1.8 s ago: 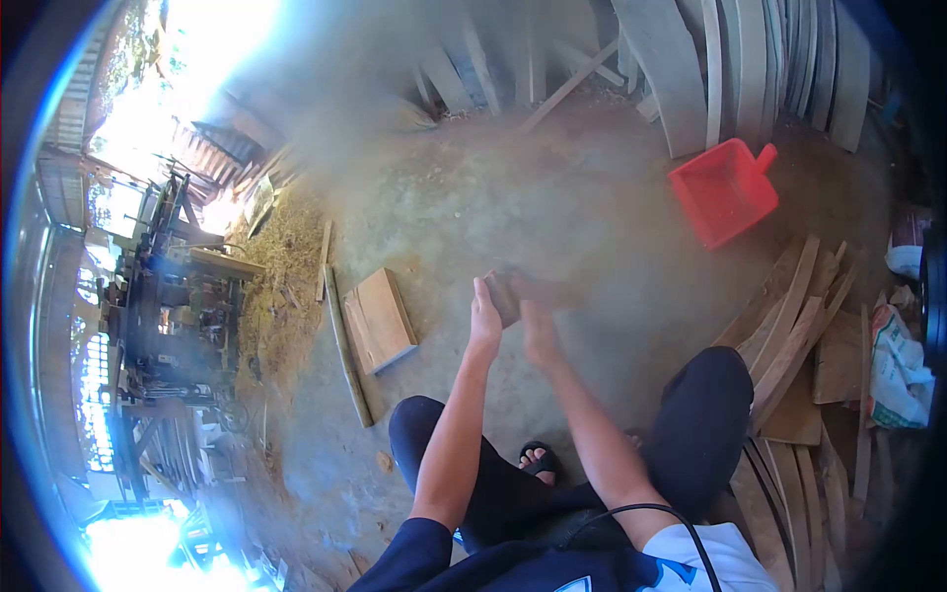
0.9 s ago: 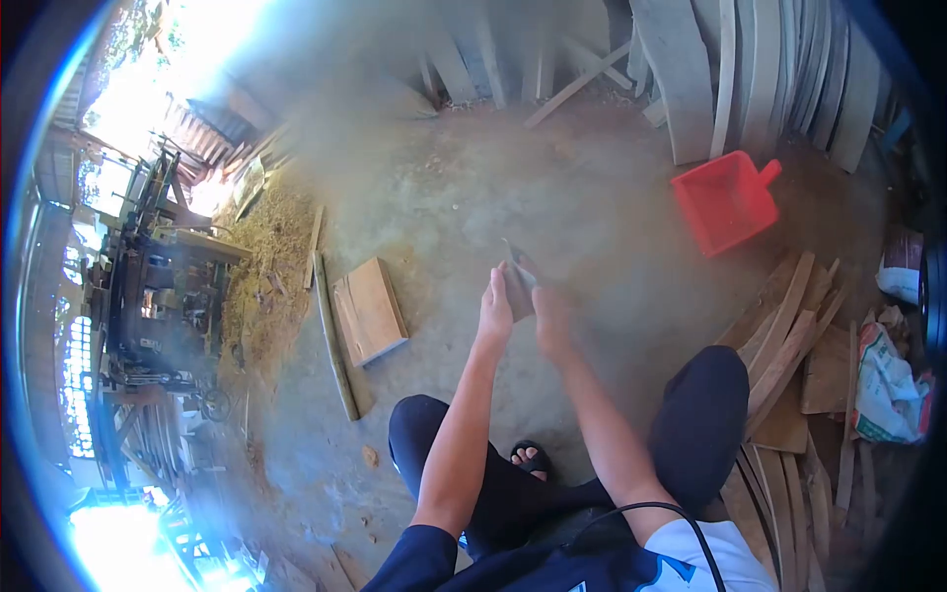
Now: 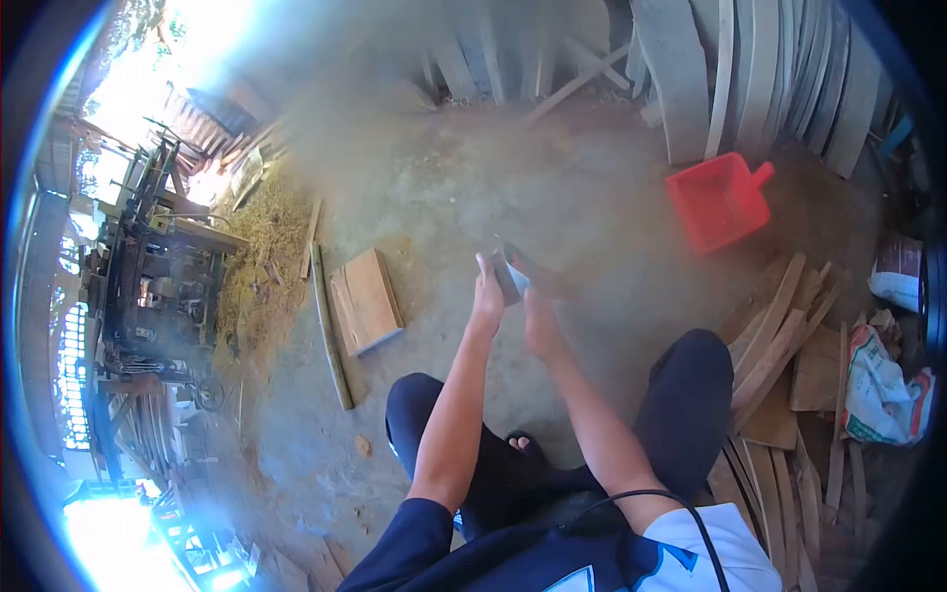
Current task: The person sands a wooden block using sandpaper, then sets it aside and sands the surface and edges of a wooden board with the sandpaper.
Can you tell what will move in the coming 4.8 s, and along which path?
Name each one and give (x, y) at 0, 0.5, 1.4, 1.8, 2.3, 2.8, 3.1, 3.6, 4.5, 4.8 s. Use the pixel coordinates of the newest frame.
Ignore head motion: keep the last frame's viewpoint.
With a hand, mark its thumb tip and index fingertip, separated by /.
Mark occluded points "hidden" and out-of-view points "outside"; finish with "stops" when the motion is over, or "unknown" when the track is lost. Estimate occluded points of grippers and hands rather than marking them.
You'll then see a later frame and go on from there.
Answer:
wooden block: (502, 278) (513, 280) (515, 281) (522, 279) (505, 279) (516, 287) (520, 284) stops
light blue sandpaper: (518, 271) hidden hidden hidden hidden hidden (554, 251) hidden hidden hidden
left hand: (479, 255)/(507, 258) (474, 255)/(504, 260) (478, 257)/(498, 258) (494, 254)/(513, 260) (484, 251)/(495, 248) (504, 283)/(488, 271) (524, 295)/(518, 265) (526, 287)/(508, 263) (527, 278)/(503, 257) (523, 275)/(498, 255)
right hand: (532, 296)/(521, 275) (547, 282)/(540, 269) (544, 288)/(543, 277) (546, 284)/(548, 272) (523, 279)/(523, 267) (559, 278)/(557, 282) (583, 248)/(575, 253) (565, 285)/(565, 287) (569, 278)/(567, 288) (565, 274)/(564, 280)

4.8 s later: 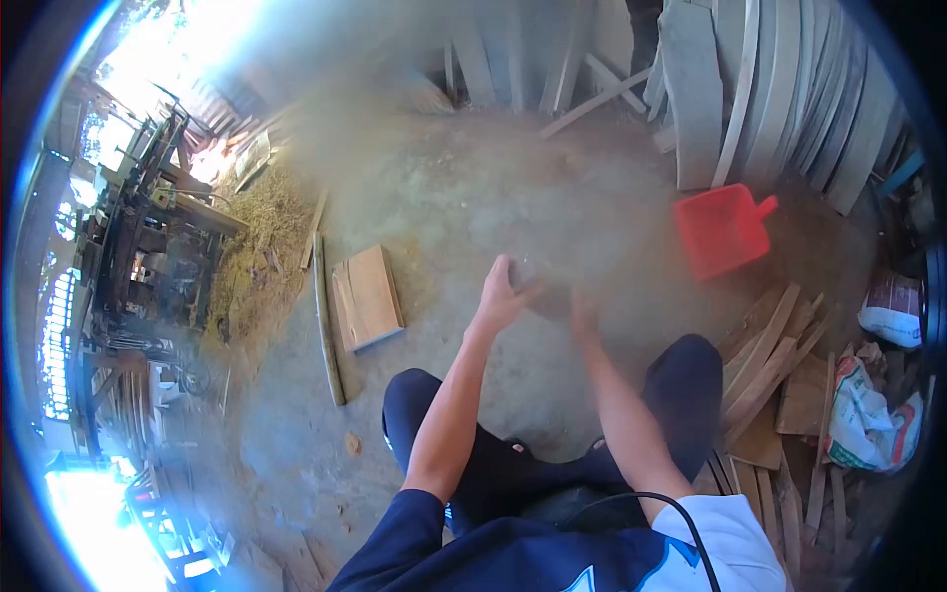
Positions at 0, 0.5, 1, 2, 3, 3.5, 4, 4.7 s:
wooden block: (540, 289) (546, 294) (578, 299) (579, 312) stops
light blue sandpaper: hidden hidden hidden (561, 280) (541, 286) (546, 283) (544, 287) (546, 299)
left hand: (539, 285)/(516, 264) (545, 294)/(523, 271) (593, 316)/(574, 267) (597, 322)/(583, 290) (601, 262)/(573, 231) (607, 263)/(577, 229) (604, 262)/(570, 230) (608, 273)/(570, 241)
right hand: (574, 287)/(572, 293) (579, 297)/(580, 303) (589, 267)/(576, 276) (564, 316)/(574, 291) (568, 315)/(578, 297) (564, 319)/(578, 294) stops

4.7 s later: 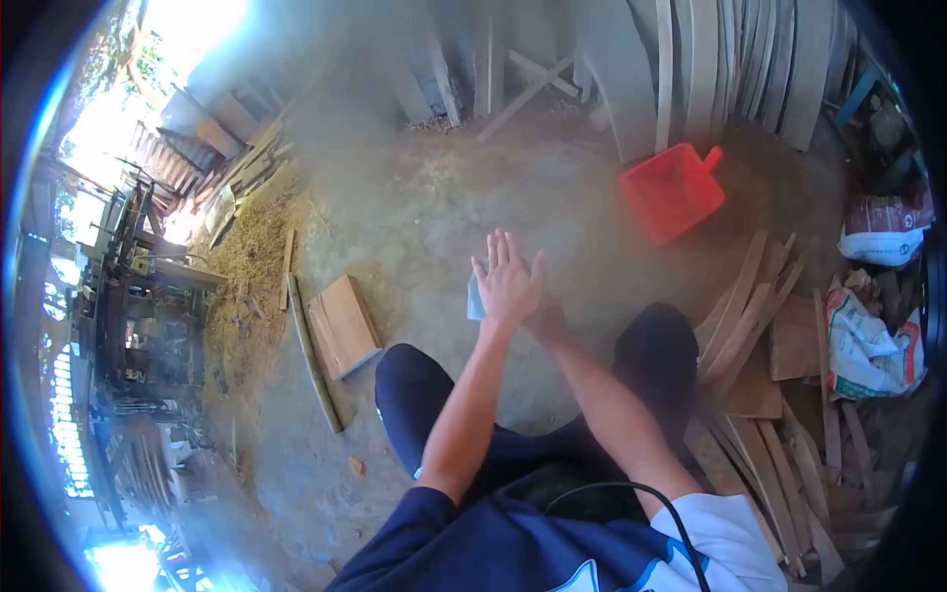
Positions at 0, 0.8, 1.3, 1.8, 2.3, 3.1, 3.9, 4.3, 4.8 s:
light blue sandpaper: (488, 295) (492, 273) (495, 279) (498, 285) (492, 284) (482, 282) (473, 272) (478, 281) (484, 293)

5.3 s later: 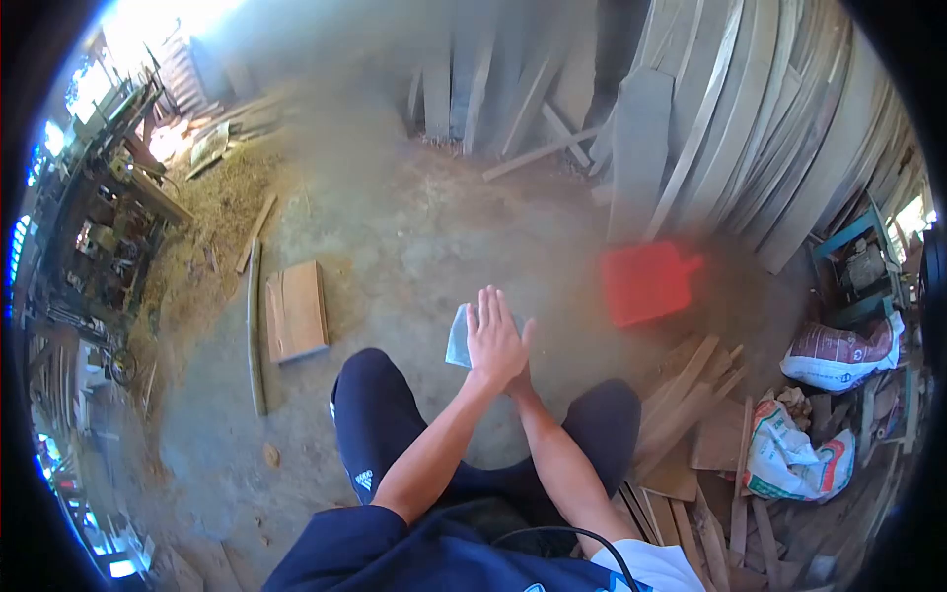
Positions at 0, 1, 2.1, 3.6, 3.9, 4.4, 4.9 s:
light blue sandpaper: (471, 337) (472, 304) (466, 332) (458, 319) (468, 334) (472, 328) (468, 335)
left hand: (530, 323)/(494, 292) (524, 287)/(499, 271) (520, 325)/(489, 296) (502, 303)/(468, 281) (519, 331)/(484, 301) (526, 325)/(494, 293) (520, 332)/(483, 304)

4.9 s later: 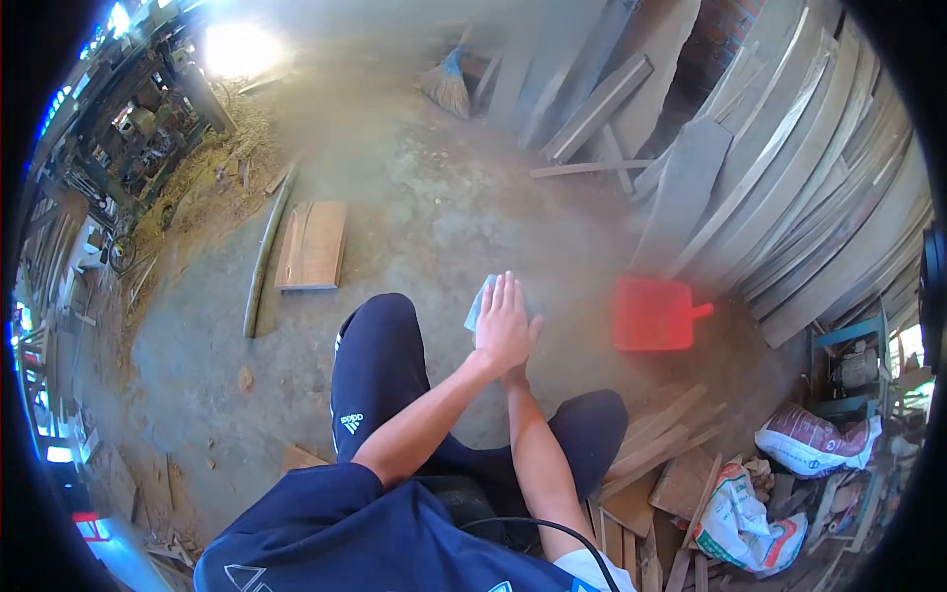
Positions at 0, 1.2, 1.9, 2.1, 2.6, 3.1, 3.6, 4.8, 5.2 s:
wooden block: hidden (512, 333) (537, 339) (570, 334) (586, 341) (610, 339) (613, 350) (605, 340) (584, 327)
light blue sandpaper: (490, 306) (494, 343) (514, 346) (553, 335) (565, 345) (563, 346) (529, 362) (510, 361) (544, 350)
left hand: (540, 317)/(513, 281) (498, 313)/(506, 321) (516, 327)/(518, 338) (547, 321)/(548, 307) (561, 339)/(556, 316) (560, 339)/(551, 315) (533, 377)/(525, 352) (517, 326)/(542, 352) (538, 339)/(542, 319)
right hand: (486, 329)/(508, 312) (495, 339)/(504, 323) (568, 325)/(562, 316) (592, 329)/(576, 311) (632, 340)/(618, 320) (666, 345)/(656, 325) (680, 361)/(674, 331) (667, 315)/(651, 302) (611, 325)/(600, 309)

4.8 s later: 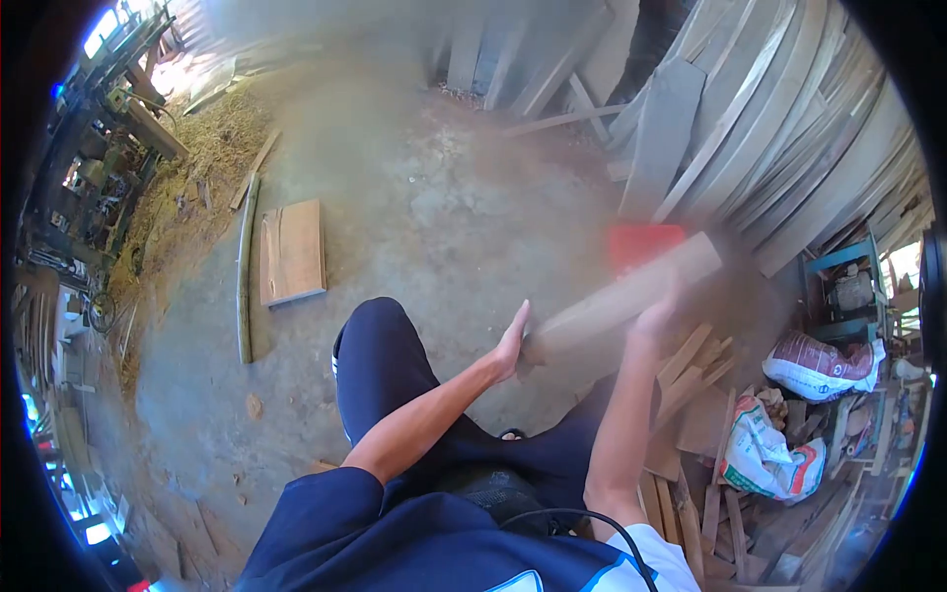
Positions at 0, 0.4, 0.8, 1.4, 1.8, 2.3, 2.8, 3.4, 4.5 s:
wooden block: (618, 302) (596, 292) (595, 289) (560, 320) (555, 318) (535, 331) (534, 332) (560, 309) (606, 290)
light blue sandpaper: (524, 337) (559, 322) (549, 326) (558, 308) (545, 323) (569, 256) (571, 252) (536, 315) (570, 327)
left hand: (526, 301)/(553, 321) (552, 312)/(550, 289) (545, 315)/(539, 300) (546, 297)/(549, 282) (543, 302)/(551, 285) (563, 248)/(547, 222) (562, 241)/(554, 218) (533, 287)/(554, 283) (568, 318)/(561, 284)
right hand: (679, 269)/(658, 257) (625, 288)/(608, 270) (632, 279)/(614, 264) (569, 304)/(570, 285) (561, 308)/(565, 287) (562, 299)/(547, 281) (554, 301)/(542, 283) (564, 311)/(580, 274) (624, 306)/(609, 282)

